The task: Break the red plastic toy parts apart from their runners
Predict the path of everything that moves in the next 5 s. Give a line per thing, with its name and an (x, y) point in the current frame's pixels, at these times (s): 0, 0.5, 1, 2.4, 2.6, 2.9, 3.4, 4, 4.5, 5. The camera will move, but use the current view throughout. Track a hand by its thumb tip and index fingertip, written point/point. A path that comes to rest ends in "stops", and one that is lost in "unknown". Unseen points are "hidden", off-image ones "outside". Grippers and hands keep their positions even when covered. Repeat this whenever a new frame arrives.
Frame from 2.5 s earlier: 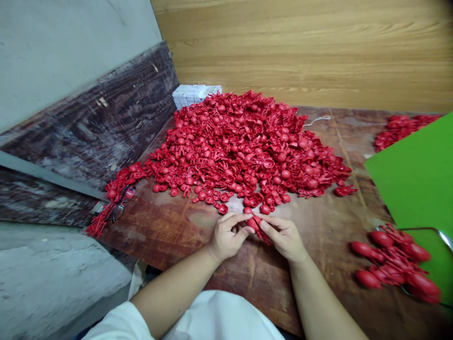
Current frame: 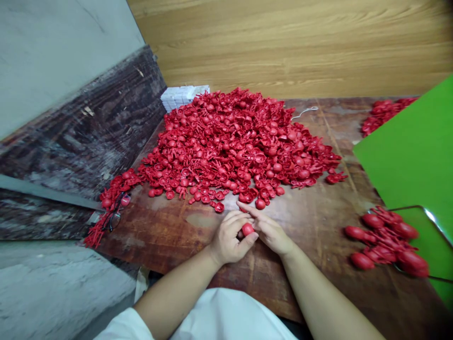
red plastic toy figure with limbs: (248, 230) (252, 217) (255, 223) (249, 235) (247, 239) (245, 238) (246, 235) (249, 238) stops
red plastic toy half shell: (247, 230) (244, 219) (250, 232) hidden hidden hidden hidden hidden hidden hidden
left hand: (257, 237)/(257, 225) (251, 230)/(247, 212) (259, 243)/(257, 233) (264, 261)/(249, 235) (265, 263)/(247, 242) (262, 254)/(248, 243) (260, 248)/(248, 241) (259, 255)/(249, 237) (261, 246)/(251, 236) (256, 243)/(251, 239)
right hand: (252, 226)/(238, 204) (253, 222)/(251, 209) (250, 227)/(242, 219) (239, 248)/(235, 241) (237, 253)/(234, 245) (234, 251)/(226, 237) (235, 242)/(227, 223) (264, 271)/(238, 243) (237, 250)/(245, 244) (237, 246)/(241, 244)

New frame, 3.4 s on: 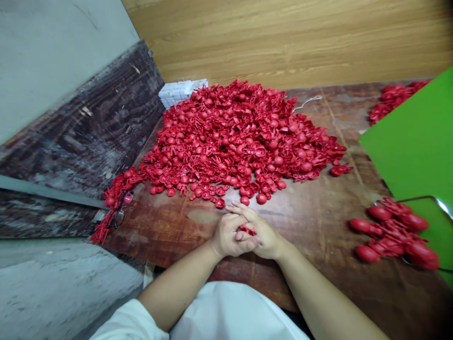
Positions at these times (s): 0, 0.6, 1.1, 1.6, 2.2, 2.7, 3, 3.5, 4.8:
red plastic toy figure with limbs: (247, 230) (250, 232) (252, 231) (252, 230) (252, 229) (237, 214) (242, 212) (245, 211) (238, 221)
left hand: (261, 242)/(249, 235) (259, 249)/(250, 232) (261, 240)/(252, 231) (257, 237)/(252, 233) (260, 236)/(259, 229) (238, 216)/(242, 217) (239, 215)/(244, 215) (247, 215)/(247, 218) (237, 228)/(240, 225)
right hand: (236, 236)/(228, 218) (264, 265)/(238, 238) (238, 244)/(246, 239) (237, 240)/(241, 239) (246, 260)/(254, 195) (250, 221)/(265, 230) (255, 214)/(264, 224) (255, 213)/(262, 223) (249, 209)/(259, 221)

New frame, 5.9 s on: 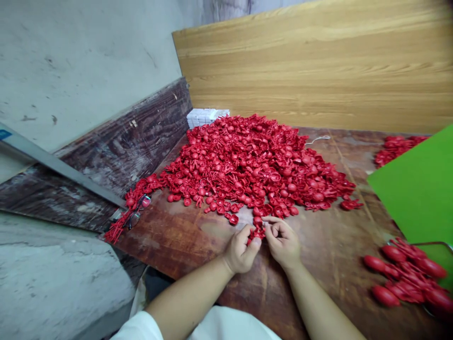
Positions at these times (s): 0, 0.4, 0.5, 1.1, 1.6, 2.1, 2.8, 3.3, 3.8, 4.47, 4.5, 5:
left hand: (259, 239)/(260, 240) (259, 237)/(259, 240) (260, 237)/(261, 239) (264, 240)/(265, 239) (264, 242)/(267, 238) (263, 240)/(263, 244) (264, 245)/(259, 250) (264, 242)/(267, 249) (263, 241)/(258, 248) (269, 246)/(264, 237) stops
right hand: (266, 225)/(275, 237) (265, 225)/(273, 234) (265, 226)/(273, 235) (270, 227)/(268, 230) (265, 228)/(266, 234) (265, 227)/(264, 236) (265, 227)/(265, 239) (263, 227)/(262, 237) (269, 228)/(264, 234) (266, 228)/(261, 218) (266, 228)/(261, 219) (263, 233)/(258, 224)

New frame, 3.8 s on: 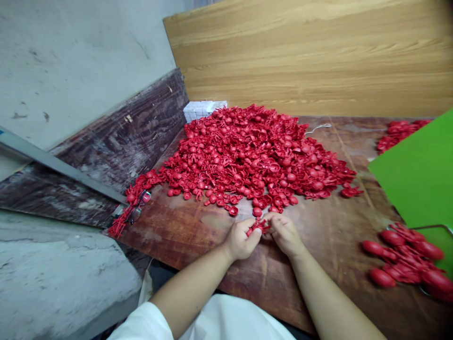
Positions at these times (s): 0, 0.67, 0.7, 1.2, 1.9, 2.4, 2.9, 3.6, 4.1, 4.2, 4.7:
left hand: (262, 230)/(257, 237) (268, 235)/(263, 226) (268, 236)/(263, 227) (269, 237)/(262, 229) (269, 240)/(260, 228) (268, 237)/(264, 229) (264, 236)/(261, 230) (267, 237)/(263, 232) (264, 238)/(264, 236) (265, 238)/(265, 237) (264, 235)/(260, 244)
right hand: (268, 218)/(264, 224) (265, 218)/(261, 208) (264, 218)/(260, 210) (262, 222)/(257, 214) (252, 249)/(253, 206) (249, 244)/(254, 206) (249, 236)/(250, 208) (253, 246)/(248, 208) (255, 242)/(247, 211) (256, 244)/(245, 213) (251, 236)/(241, 223)

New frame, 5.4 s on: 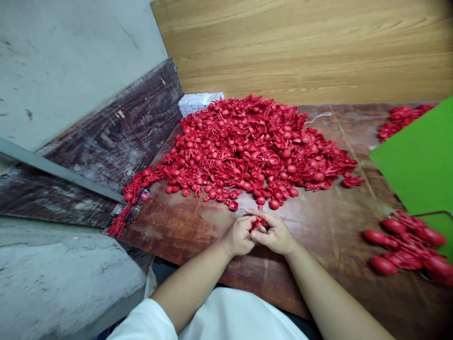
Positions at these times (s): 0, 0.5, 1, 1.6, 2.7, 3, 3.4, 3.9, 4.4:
red plastic toy figure with limbs: (258, 224) (259, 220) (260, 224) (261, 223) (257, 219) (204, 208) (141, 196) (141, 196) (155, 195)
red plastic toy half shell: hidden hidden hidden hidden (243, 250) (168, 205) (204, 226) hidden hidden
left hand: (262, 232)/(263, 235) (261, 225)/(262, 216) (266, 225)/(263, 225) (261, 231)/(270, 221) (251, 217)/(250, 228) (153, 184)/(170, 188) (193, 201)/(202, 206) (208, 205)/(206, 209) (161, 199)/(158, 200)
right hand: (250, 233)/(245, 212) (259, 222)/(250, 207) (261, 223)/(250, 203) (266, 206)/(252, 217) (276, 203)/(259, 211) (262, 207)/(254, 211) (271, 203)/(268, 201) (255, 208)/(260, 203) (259, 210)/(262, 203)

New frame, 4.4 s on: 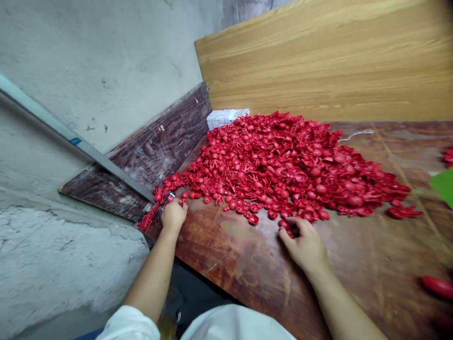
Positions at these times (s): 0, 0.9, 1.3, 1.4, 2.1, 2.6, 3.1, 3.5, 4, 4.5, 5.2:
red plastic toy figure with limbs: (183, 198) (229, 216) (269, 231) (273, 235) (268, 244) (270, 243) (271, 244) (273, 246) (276, 248) (276, 249) (274, 252)
red plastic toy half shell: hidden hidden hidden hidden (250, 236) (261, 237) (262, 239) (263, 240) (265, 244) (266, 248) (268, 261)
left hand: (185, 203)/(183, 204) (221, 199)/(218, 203) (264, 240)/(262, 240) (268, 245)/(266, 245) (259, 242)/(252, 228) (268, 245)/(258, 231) (269, 248)/(260, 234) (271, 252)/(262, 235) (271, 253)/(261, 238) (277, 265)/(265, 243) (278, 277)/(284, 257)
right hand: (282, 228)/(285, 221) (282, 228)/(291, 239) (276, 237)/(286, 232) (275, 237)/(280, 224) (267, 246)/(262, 231) (271, 244)/(265, 231) (272, 246)/(266, 234) (274, 245)/(265, 235) (274, 248)/(264, 235) (277, 256)/(266, 223) (279, 270)/(261, 231)

